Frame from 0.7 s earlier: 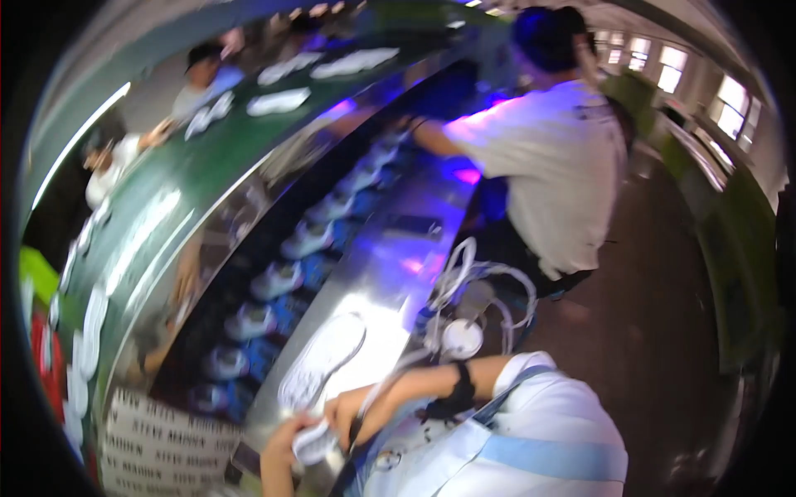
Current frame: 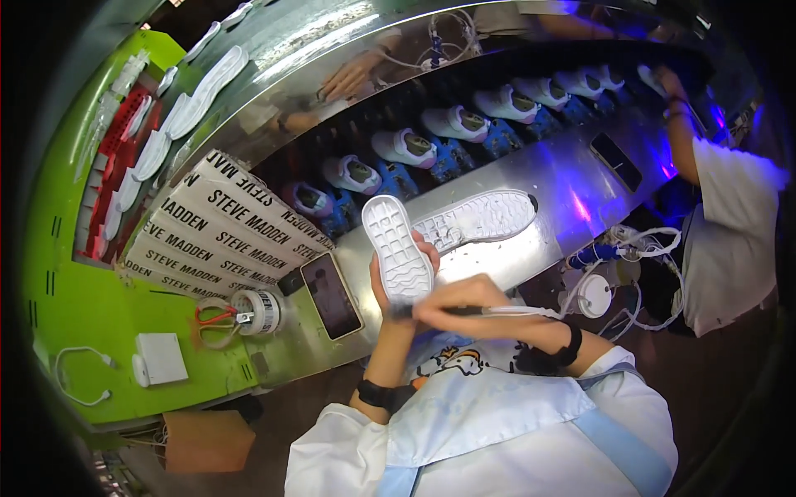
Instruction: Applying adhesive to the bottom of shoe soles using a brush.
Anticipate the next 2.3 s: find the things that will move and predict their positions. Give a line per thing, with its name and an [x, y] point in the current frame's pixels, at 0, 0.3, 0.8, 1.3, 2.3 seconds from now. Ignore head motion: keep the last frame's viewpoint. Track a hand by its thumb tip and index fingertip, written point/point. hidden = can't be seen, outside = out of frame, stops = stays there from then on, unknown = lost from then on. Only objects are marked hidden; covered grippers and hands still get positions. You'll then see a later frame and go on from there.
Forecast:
white shoe sole: [397, 252] [430, 244] [453, 258] [457, 217] outside
black glue brush with hose: [458, 311] [476, 286] [493, 290] [538, 262] [575, 225]
left hand: [372, 253]/[404, 228] [406, 235]/[446, 224] [465, 239]/[472, 247] [449, 187]/[475, 170] outside
right hand: [432, 319]/[421, 309] [457, 306]/[449, 306] [481, 300]/[470, 296] [547, 252]/[529, 252] [565, 236]/[562, 215]

